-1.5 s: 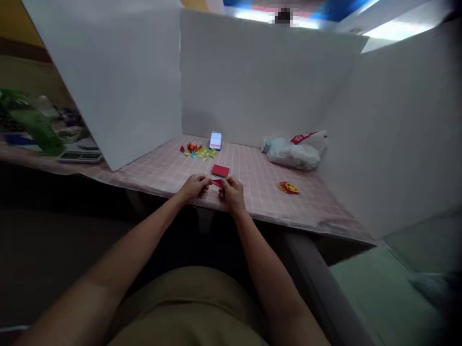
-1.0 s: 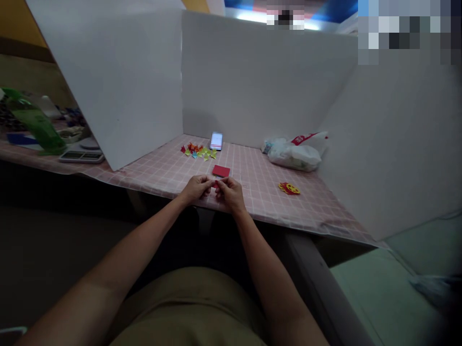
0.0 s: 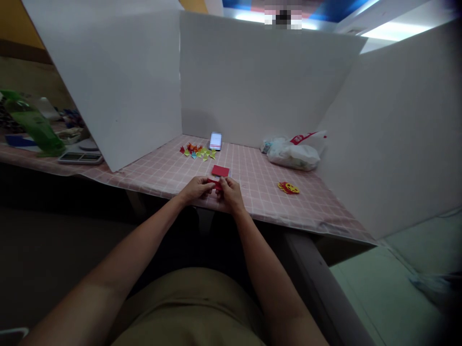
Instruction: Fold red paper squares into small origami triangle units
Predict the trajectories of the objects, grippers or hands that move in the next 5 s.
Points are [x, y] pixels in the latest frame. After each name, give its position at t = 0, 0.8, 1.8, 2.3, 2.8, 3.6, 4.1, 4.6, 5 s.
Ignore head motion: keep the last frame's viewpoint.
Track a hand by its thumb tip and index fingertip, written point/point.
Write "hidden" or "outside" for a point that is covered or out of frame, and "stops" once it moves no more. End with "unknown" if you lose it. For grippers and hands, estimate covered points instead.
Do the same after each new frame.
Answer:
left hand: [217, 185]/[216, 188] [215, 178]/[212, 184] [213, 183]/[209, 180] [213, 183]/[209, 181] [214, 184]/[212, 182] stops

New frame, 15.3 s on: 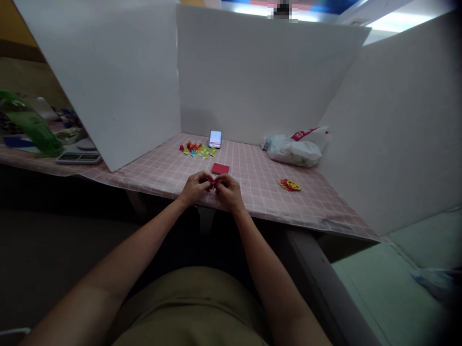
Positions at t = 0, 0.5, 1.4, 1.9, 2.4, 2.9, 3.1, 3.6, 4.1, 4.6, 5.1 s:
left hand: [212, 184]/[213, 182] [214, 182]/[209, 179] [214, 182]/[213, 182] [215, 181]/[216, 184] [214, 181]/[213, 182] [213, 183]/[213, 181] [214, 183]/[214, 184] [217, 183]/[215, 185] [214, 177]/[213, 179] [216, 174]/[213, 177] [217, 173]/[215, 176]

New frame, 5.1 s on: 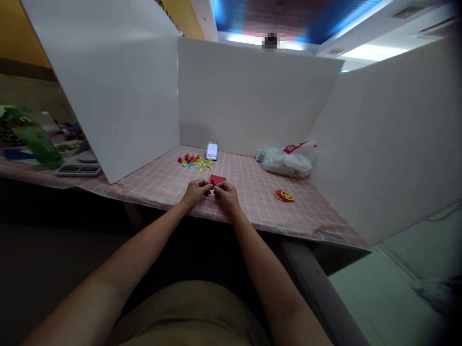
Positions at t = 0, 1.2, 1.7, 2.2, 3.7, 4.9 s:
small folded red paper: [213, 185] [213, 187] [215, 187] [214, 187] [211, 187] [215, 172]
left hand: [214, 185]/[212, 188] [216, 188]/[213, 192] [216, 190]/[216, 194] [216, 190]/[213, 193] [213, 187]/[210, 189] [215, 174]/[214, 175]
right hand: [213, 186]/[217, 191] [214, 186]/[215, 191] [215, 186]/[217, 191] [214, 185]/[215, 189] [212, 188]/[215, 191] [215, 173]/[216, 176]

